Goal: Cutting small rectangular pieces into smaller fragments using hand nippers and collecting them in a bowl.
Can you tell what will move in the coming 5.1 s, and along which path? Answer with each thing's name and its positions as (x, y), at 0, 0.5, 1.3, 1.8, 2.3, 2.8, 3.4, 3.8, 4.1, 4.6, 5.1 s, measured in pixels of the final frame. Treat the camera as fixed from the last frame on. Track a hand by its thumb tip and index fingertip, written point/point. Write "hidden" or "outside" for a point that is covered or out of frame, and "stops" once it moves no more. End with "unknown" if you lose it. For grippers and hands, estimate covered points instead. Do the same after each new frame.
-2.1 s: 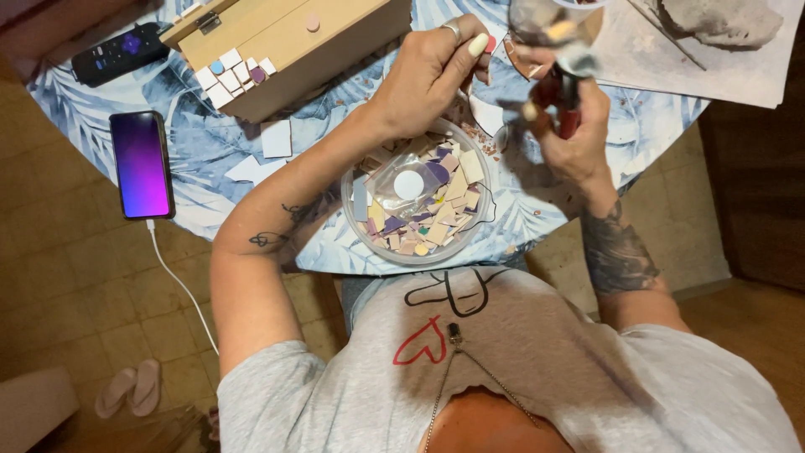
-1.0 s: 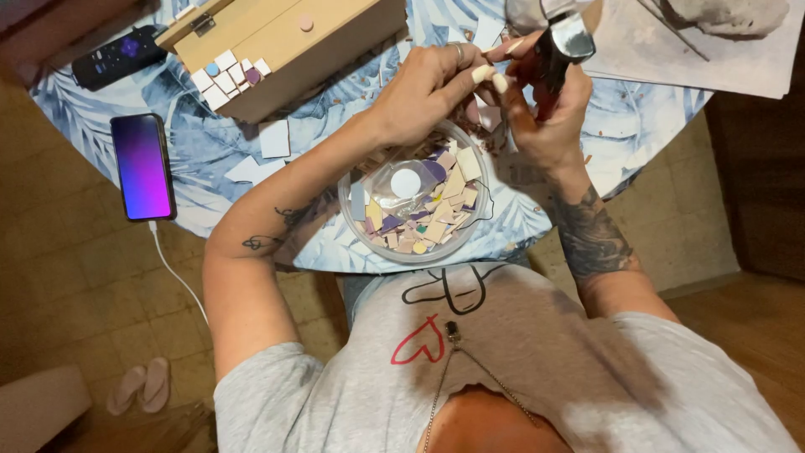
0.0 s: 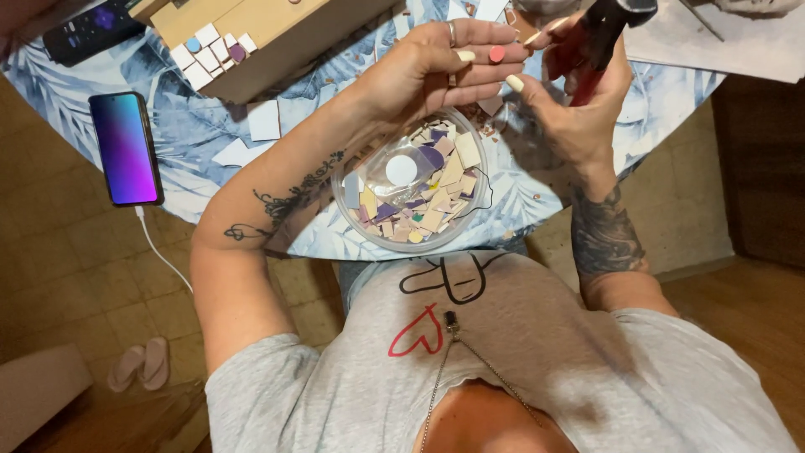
red-handled tile nippers: (594, 40) (569, 64) (543, 55) (533, 56) (570, 45) (523, 67) (517, 69) (517, 69) (519, 75) stops
small round red tile: (497, 54) (499, 66) (497, 57) (487, 64) (482, 46) (475, 22) (478, 25) (473, 29) (471, 35) (468, 43) (465, 51)
left hand: (471, 70)/(511, 39) (468, 85)/(512, 45) (479, 86)/(516, 32) (469, 74)/(503, 49) (481, 50)/(454, 75) (465, 15)/(442, 41) (467, 20)/(444, 40) (463, 24)/(447, 42) (463, 43)/(440, 52) (455, 37)/(453, 46) (454, 44)/(444, 56)
right hand: (510, 70)/(556, 33) (498, 89)/(542, 49) (484, 65)/(537, 36) (496, 72)/(518, 37) (514, 72)/(525, 43) (533, 101)/(531, 59) (511, 90)/(518, 51) (520, 100)/(520, 62) (533, 110)/(528, 71) (523, 107)/(523, 58) (537, 105)/(528, 83)

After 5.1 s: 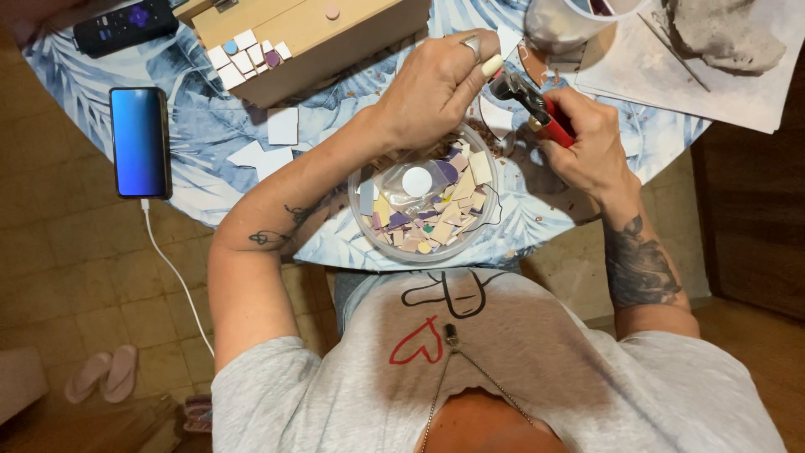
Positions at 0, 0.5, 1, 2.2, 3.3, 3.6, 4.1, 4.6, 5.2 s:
red-handled tile nippers: (535, 104) (537, 106) (536, 110) (535, 109) (533, 113) (532, 114) (533, 110) (537, 122) (537, 122)
small round red tile: (496, 74) hidden hidden (497, 80) (492, 88) (491, 90) (453, 88) (419, 86) (277, 5)
left hand: (488, 67)/(475, 77) (498, 67)/(473, 75) (497, 73)/(470, 83) (497, 69)/(487, 84) (490, 78)/(475, 88) (491, 79)/(474, 88) (456, 85)/(455, 89) (398, 78)/(421, 90) (324, 119)/(344, 93)
right hand: (548, 132)/(541, 111) (542, 130)/(540, 87) (552, 135)/(541, 108) (542, 136)/(540, 95) (548, 139)/(537, 100) (550, 140)/(539, 114) (519, 134)/(556, 100) (434, 93)/(442, 65) (290, 7)/outside

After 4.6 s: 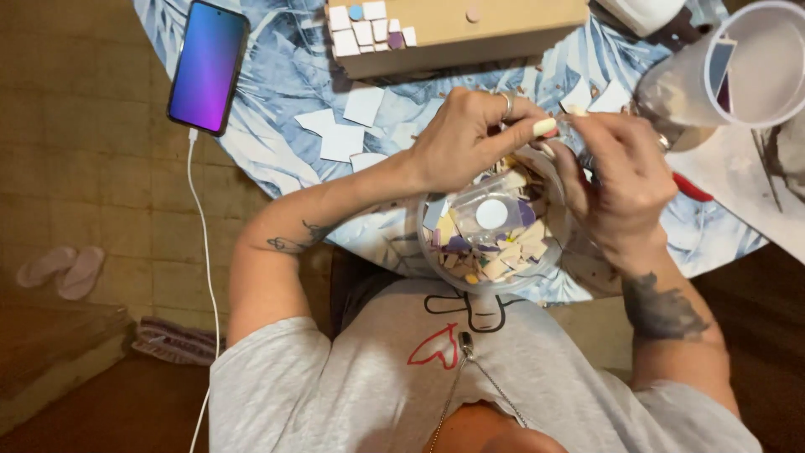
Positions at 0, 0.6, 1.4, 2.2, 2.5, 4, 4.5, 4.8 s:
small round red tile: (551, 132) outside (406, 11) (405, 19) (403, 18) hidden hidden hidden
small round pale pink tile: (474, 14) hidden hidden hidden hidden hidden (583, 230) (593, 231)
left hand: (549, 124)/(556, 139) (450, 135)/(472, 111) (447, 125)/(462, 113) (453, 127)/(465, 111) (447, 127)/(461, 109) (421, 208)/(423, 184) (495, 263)/(516, 214) (495, 261)/(501, 219)
right hand: (557, 140)/(577, 116) outside (424, 8)/outside (426, 15)/(410, 2) (425, 11)/outside (605, 186)/(612, 178) (578, 241)/(591, 223) (593, 243)/(603, 228)

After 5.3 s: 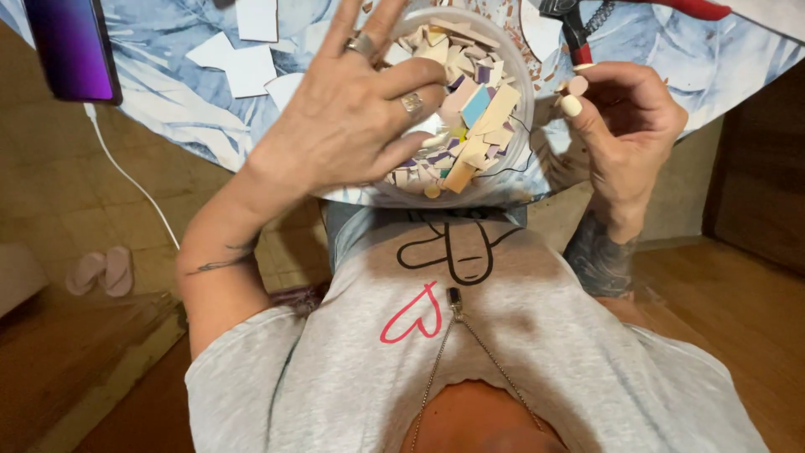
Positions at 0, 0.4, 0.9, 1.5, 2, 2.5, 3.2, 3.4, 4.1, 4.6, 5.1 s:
red-handled tile nippers: (597, 15) (597, 15) (597, 15) (597, 15) (597, 15) (597, 15) outside outside outside outside outside
yellow tile piece: hidden hidden (458, 125) (458, 125) (498, 117) (511, 99) outside outside outside outside outside
left hand: (439, 141)/(442, 93) (473, 156)/(463, 149) (449, 131)/(440, 104) (446, 133)/(450, 102) (492, 145)/(482, 79) (501, 110)/(518, 100) outside outside outside outside outside
right hand: (565, 95)/(586, 72) (557, 95)/(574, 74) (563, 109)/(582, 88) (455, 124)/(474, 101) (519, 116)/(532, 103) (539, 80)/(537, 75) (761, 33)/(769, 59) (711, 31)/(734, 24) (663, 35)/(668, 13) (653, 25)/outside (661, 26)/outside

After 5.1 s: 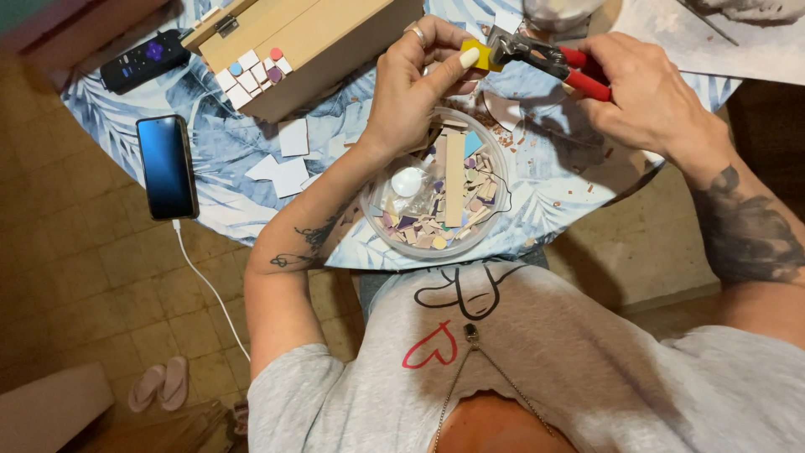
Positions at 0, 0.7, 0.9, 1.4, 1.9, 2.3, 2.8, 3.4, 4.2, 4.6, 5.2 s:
red-handled tile nippers: (550, 59) (579, 27) (635, 36) (622, 99) (559, 8) (524, 36) (524, 35) (518, 41) (520, 40) (519, 46) (507, 54)
yellow tile piece: (479, 55) (483, 34) (473, 52) (458, 122) (445, 179) stops
small yellow tile fragment: hidden hidden hidden hidden hidden outside outside (474, 5) outside (480, 6) (468, 23)
left hand: (473, 53)/(472, 48) (458, 11)/(491, 2) (494, 78)/(505, 56) (410, 204)/(474, 141) outside/(481, 22) outside outside (475, 3)/outside outside/(451, 13) (471, 4)/(445, 26) (464, 18)/(441, 25)
right hand: (579, 94)/(580, 68) (606, 58)/(623, 33) (612, 53)/(633, 54) (603, 132)/(608, 128) (548, 34)/(556, 12) (539, 74)/(535, 31) (526, 71)/(533, 32) (531, 77)/(531, 39) (523, 65)/(529, 25) (532, 73)/(535, 58) (517, 76)/(516, 36)

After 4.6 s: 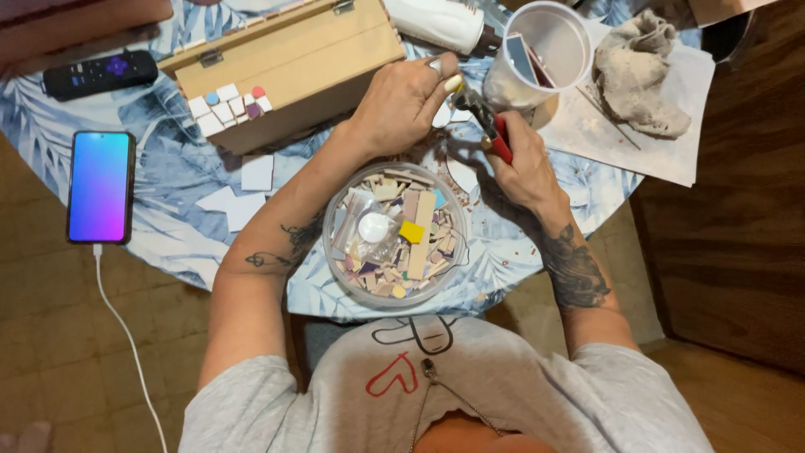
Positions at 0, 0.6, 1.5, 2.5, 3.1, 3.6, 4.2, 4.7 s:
small yellow tile fragment: (457, 86) (447, 97) (446, 90) (443, 105) (441, 98) (439, 103) (439, 104) (444, 97)
left hand: (450, 82)/(425, 96) (444, 92)/(422, 94) (447, 89)/(429, 94) (446, 103)/(422, 101) (446, 100)/(423, 102) (444, 97)/(422, 97) (444, 99)/(423, 97) (446, 93)/(427, 92)
right hand: (494, 147)/(497, 135) (482, 148)/(483, 114) (490, 154)/(484, 114) (480, 150)/(479, 114) (489, 153)/(478, 120) (482, 150)/(478, 115) (482, 150)/(477, 115) (492, 157)/(486, 117)

